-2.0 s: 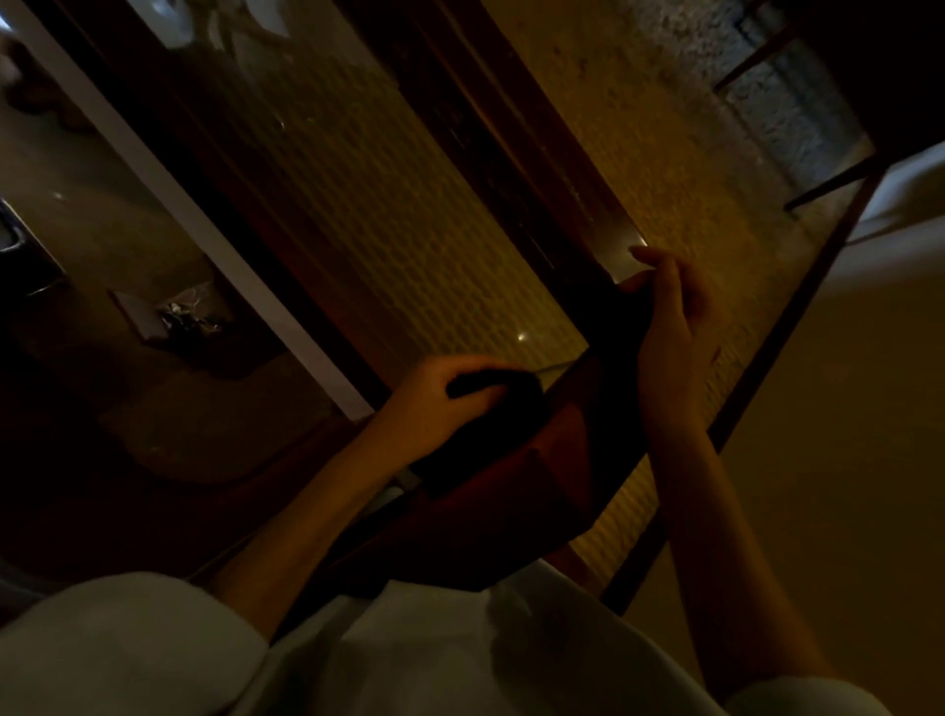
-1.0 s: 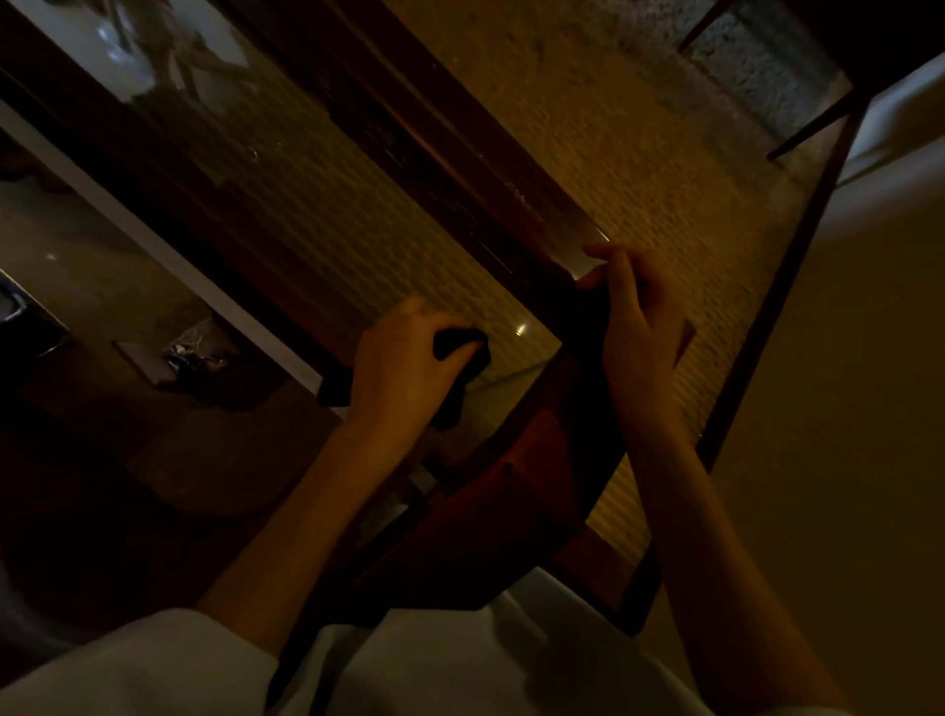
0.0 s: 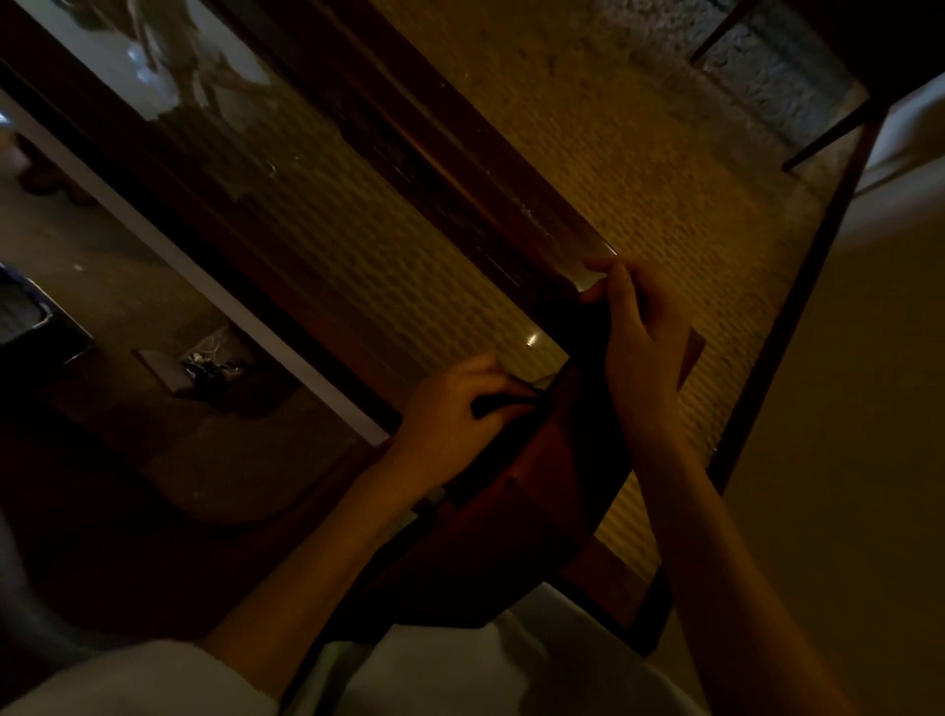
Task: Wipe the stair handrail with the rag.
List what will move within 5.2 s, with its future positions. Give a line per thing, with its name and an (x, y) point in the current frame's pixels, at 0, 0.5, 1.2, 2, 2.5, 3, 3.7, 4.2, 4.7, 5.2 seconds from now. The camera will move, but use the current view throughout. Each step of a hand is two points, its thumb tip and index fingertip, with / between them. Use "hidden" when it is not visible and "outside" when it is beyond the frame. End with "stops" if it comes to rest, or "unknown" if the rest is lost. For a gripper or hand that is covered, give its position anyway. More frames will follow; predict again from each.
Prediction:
black rag: (499, 428) (519, 392) (472, 499) (788, 480) (805, 368) (646, 290) (581, 275) (507, 156) (509, 162) (498, 135)
left hand: (520, 401)/(536, 385) (552, 372)/(556, 360) (435, 452)/(460, 445) (813, 484)/(760, 431) (766, 460)/(787, 409) (613, 390)/(580, 362) (601, 367)/(559, 357) (631, 335)/(602, 344) (598, 347)/(594, 340) (596, 346)/(567, 322)
right hand: (621, 264)/(588, 263) (621, 264)/(586, 261) (585, 305)/(549, 306) (871, 425)/(808, 348) (801, 341)/(829, 321) (634, 297)/(633, 272) (565, 293)/(559, 260) (490, 171)/(481, 146) (501, 182)/(488, 158) (487, 137)/(475, 127)

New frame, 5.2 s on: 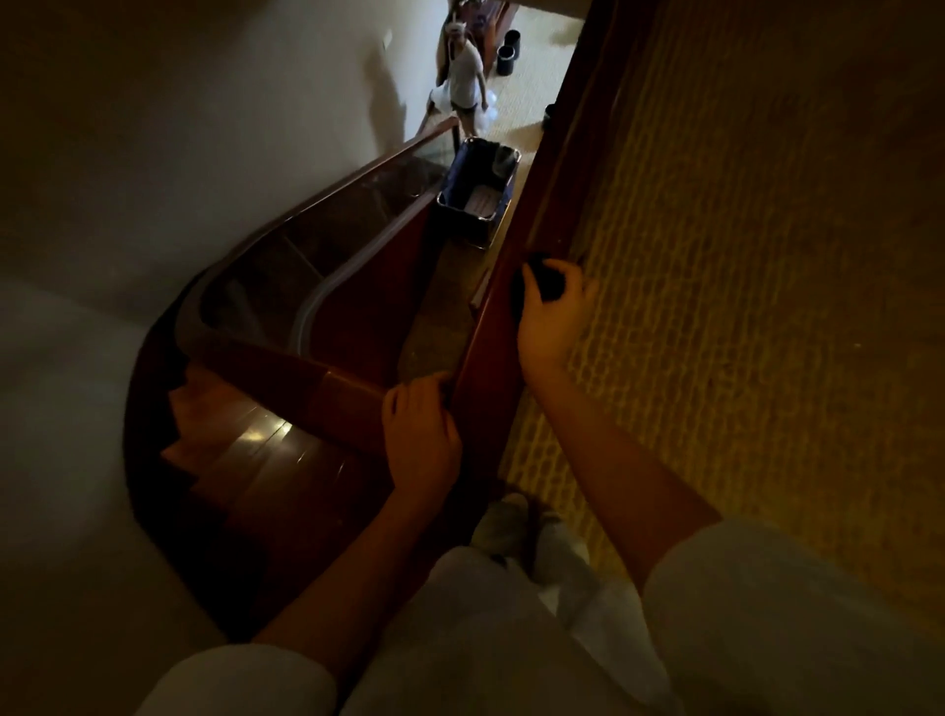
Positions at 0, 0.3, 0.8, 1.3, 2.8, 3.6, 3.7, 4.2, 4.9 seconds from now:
black rag: (545, 281) (544, 412) (509, 500) (503, 505) (525, 425) (558, 315) (549, 349) (566, 258) (521, 235)
left hand: (437, 407)/(446, 380) (503, 400)/(501, 356) (503, 404)/(503, 359) (482, 399)/(505, 358) (484, 407)/(504, 358) (536, 338)/(527, 286) (542, 335)/(527, 288) (535, 341)/(517, 285) (544, 339)/(508, 273)
right hand: (526, 270)/(543, 267) (554, 372)/(555, 371) (511, 489)/(524, 472) (502, 480)/(501, 472) (519, 413)/(518, 407) (553, 305)/(553, 300) (543, 329)/(547, 326) (556, 241)/(560, 228) (515, 237)/(509, 216)

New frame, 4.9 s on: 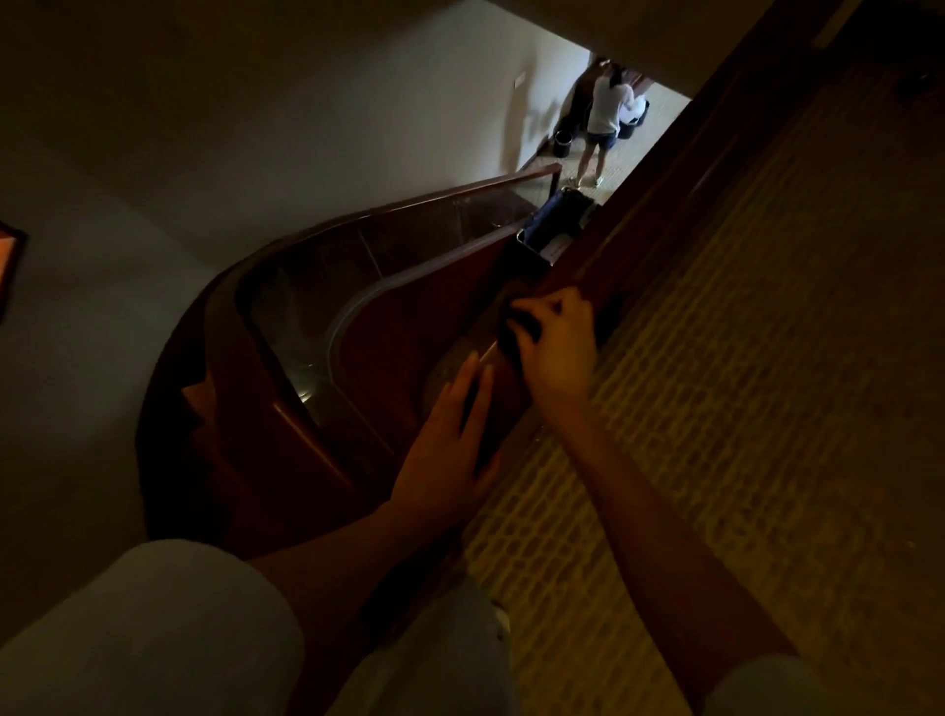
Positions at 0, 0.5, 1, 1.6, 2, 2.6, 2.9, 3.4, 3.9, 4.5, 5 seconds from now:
black rag: (521, 326) (515, 401) (391, 351) (386, 405) (393, 429) (418, 405) (407, 434) (419, 421) (433, 390) (503, 317) (500, 318)
left hand: (504, 447)/(484, 367) (503, 447)/(473, 371) (381, 318)/(374, 286) (373, 398)/(395, 364) (382, 445)/(399, 435) (409, 404)/(416, 410) (399, 447)/(412, 446) (407, 426)/(417, 422) (422, 399)/(440, 370) (495, 325)/(513, 301) (508, 310)/(514, 312)
right hand: (514, 327)/(515, 303) (505, 376)/(508, 357) (389, 296)/(380, 280) (437, 449)/(462, 420) (435, 446)/(458, 416) (434, 442)/(463, 417) (430, 438)/(460, 416) (432, 443)/(459, 417) (434, 446)/(456, 417) (490, 371)/(511, 339) (521, 332)/(545, 312)

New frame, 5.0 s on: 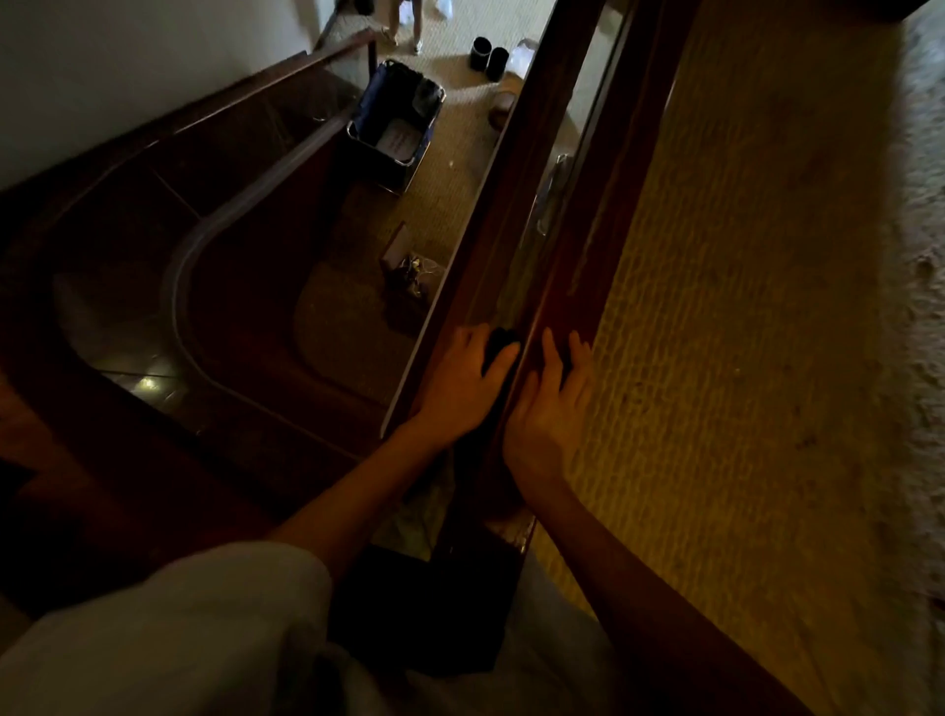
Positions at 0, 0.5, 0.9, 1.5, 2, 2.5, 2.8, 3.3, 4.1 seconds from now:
black rag: (499, 348) (499, 327) (492, 339) (453, 452) (430, 519) (429, 548) (432, 561) (428, 518) (469, 404)
left hand: (514, 344)/(506, 333) (510, 319)/(510, 317) (505, 334)/(498, 346) (460, 457)/(460, 451) (433, 536)/(434, 519) (425, 575)/(437, 558) (443, 583)/(448, 575) (422, 521)/(436, 515) (482, 395)/(478, 393)
right hand: (537, 368)/(551, 336) (537, 370)/(552, 333) (538, 370)/(554, 334) (525, 403)/(542, 364) (506, 450)/(521, 411) (506, 452)/(522, 411) (504, 452)/(519, 411) (506, 455)/(519, 415) (507, 448)/(521, 408)

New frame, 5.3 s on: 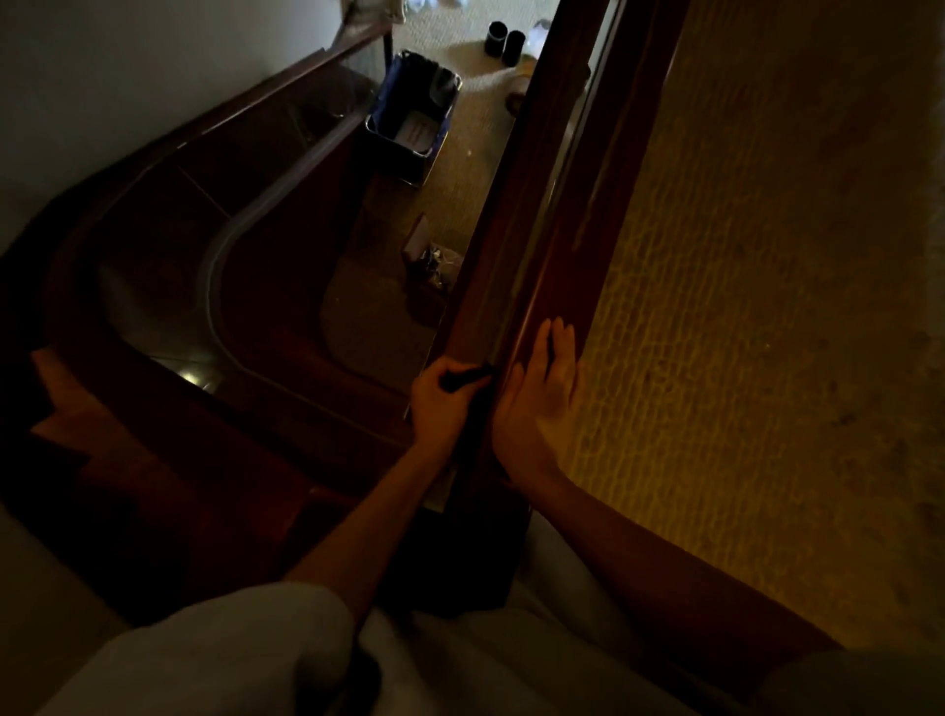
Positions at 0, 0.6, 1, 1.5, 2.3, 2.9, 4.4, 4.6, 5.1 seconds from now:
black rag: (467, 384) (553, 403) (624, 405) (708, 350) (550, 234) (621, 195) (598, 291) (586, 342) (621, 234)
left hand: (486, 378)/(479, 377) (554, 372)/(559, 355) (605, 389)/(614, 360) (629, 382)/(647, 360) (542, 328)/(524, 294) (549, 324)/(510, 300) (605, 261)/(585, 216) (587, 266)/(584, 215) (640, 188)/(631, 145)
right hand: (520, 362)/(550, 327) (588, 381)/(574, 349) (625, 375)/(675, 322) (708, 330)/(726, 296) (535, 245)/(535, 209) (620, 179)/(624, 142) (599, 271)/(601, 263) (573, 325)/(581, 317) (609, 220)/(618, 213)

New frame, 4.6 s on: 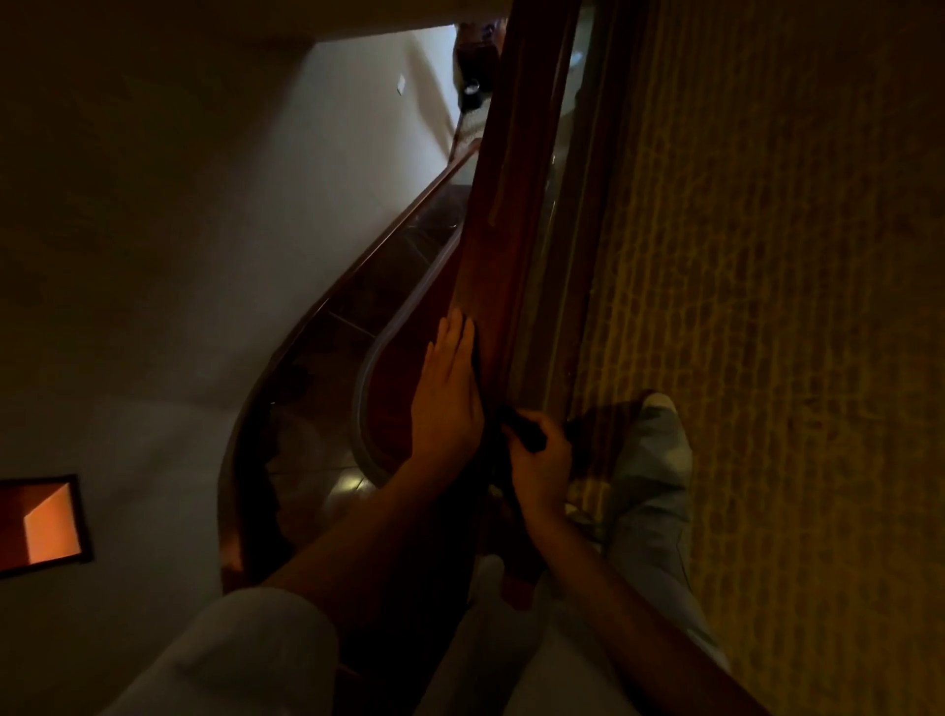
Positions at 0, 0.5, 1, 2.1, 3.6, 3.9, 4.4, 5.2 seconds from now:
black rag: (520, 440) (541, 316) (559, 206) (544, 99) (339, 429) (402, 447) (430, 381) (430, 352)
left hand: (477, 368)/(463, 321) (511, 279)/(504, 237) (492, 262)/(452, 234) (485, 263)/(451, 238) (337, 423)/(336, 408) (412, 444)/(400, 413) (430, 385)/(430, 348) (426, 354)/(435, 328)
right hand: (501, 424)/(507, 414) (526, 305)/(528, 298) (550, 202)/(552, 192) (504, 107)/(511, 92) (328, 416)/(343, 406) (423, 354)/(436, 320) (458, 308)/(477, 270) (459, 308)/(474, 265)

